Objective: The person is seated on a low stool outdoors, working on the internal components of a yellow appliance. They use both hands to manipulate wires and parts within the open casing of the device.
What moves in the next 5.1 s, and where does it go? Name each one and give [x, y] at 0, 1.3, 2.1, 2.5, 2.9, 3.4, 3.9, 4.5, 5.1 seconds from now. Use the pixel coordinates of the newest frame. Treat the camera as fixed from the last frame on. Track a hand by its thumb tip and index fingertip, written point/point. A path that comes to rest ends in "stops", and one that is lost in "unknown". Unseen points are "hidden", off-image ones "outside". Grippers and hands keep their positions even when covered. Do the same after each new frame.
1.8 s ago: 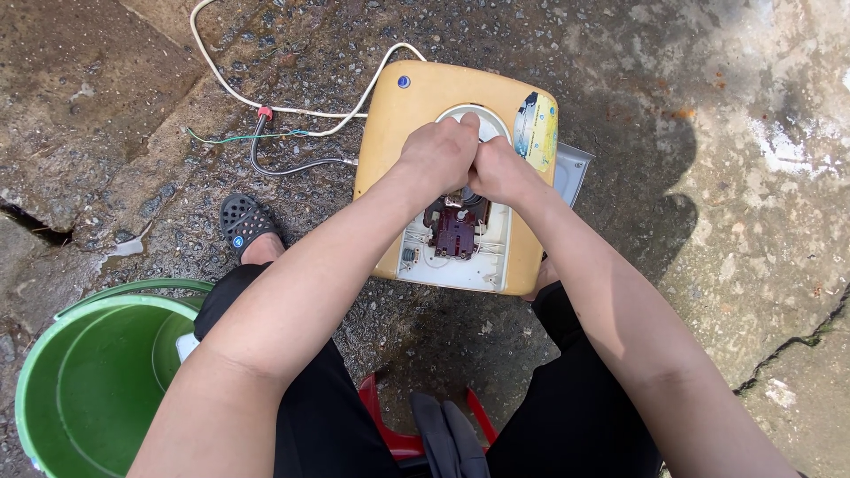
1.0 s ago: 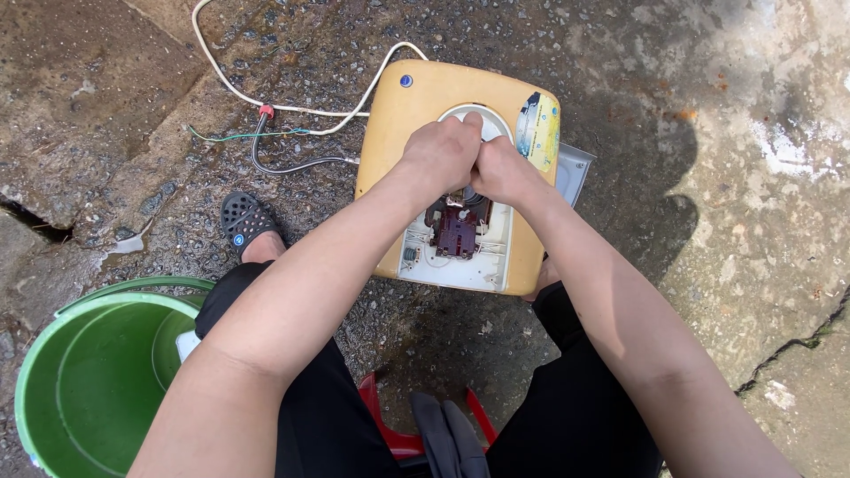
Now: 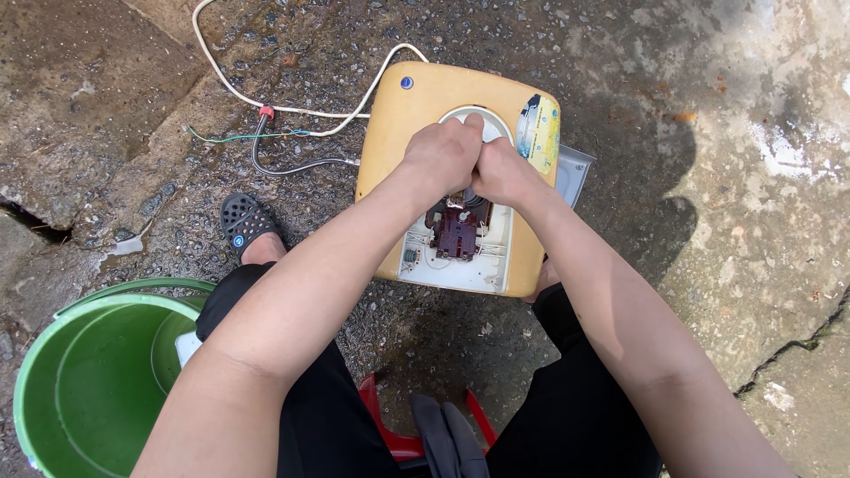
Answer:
left hand: [460, 163]/[462, 142] [461, 161]/[463, 141] [462, 165]/[463, 142] [462, 164]/[463, 140] [463, 160]/[464, 140] [461, 157]/[468, 136] [466, 155]/[474, 139] [445, 157]/[451, 137] [436, 160]/[444, 144]
right hand: [473, 171]/[481, 178] [474, 171]/[479, 178] [472, 173]/[479, 178] [475, 171]/[479, 178] [474, 172]/[478, 179] [474, 170]/[477, 174] [466, 190]/[482, 185] stops

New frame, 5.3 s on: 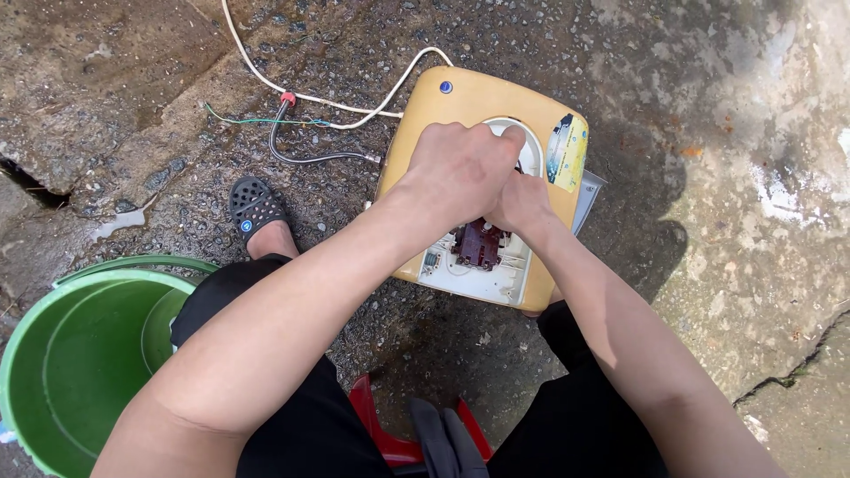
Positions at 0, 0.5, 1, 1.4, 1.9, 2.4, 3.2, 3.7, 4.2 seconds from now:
left hand: [488, 167]/[495, 154] [487, 168]/[495, 158] [488, 164]/[496, 159] [489, 167]/[496, 162] [491, 164]/[498, 157] [493, 169]/[499, 161] [493, 170]/[499, 165] [498, 186]/[505, 176] [498, 186]/[502, 180]
right hand: [488, 199]/[494, 196] [486, 199]/[492, 196] [480, 201]/[488, 199] [482, 198]/[490, 196] [480, 197]/[489, 195] [480, 193]/[491, 191] [486, 198]/[496, 197] [491, 203]/[499, 203] [506, 226]/[512, 227]

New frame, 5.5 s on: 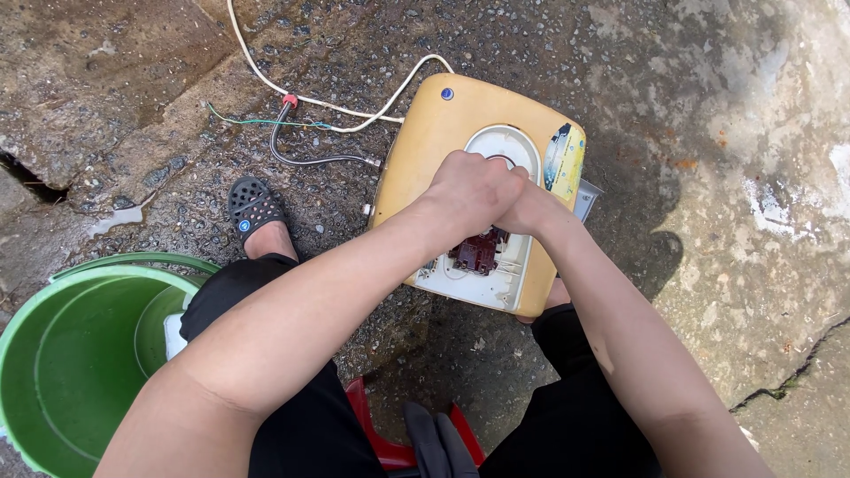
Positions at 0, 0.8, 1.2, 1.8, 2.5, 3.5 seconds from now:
left hand: [491, 192]/[500, 189] [492, 194]/[500, 191] [493, 179]/[498, 176] [487, 173]/[494, 173] [503, 177]/[502, 183] [499, 163]/[514, 145]
right hand: [504, 241]/[508, 246] [502, 241]/[506, 248] [499, 201]/[503, 210] [497, 196]/[501, 206] [505, 197]/[509, 206] [495, 195]/[508, 199]

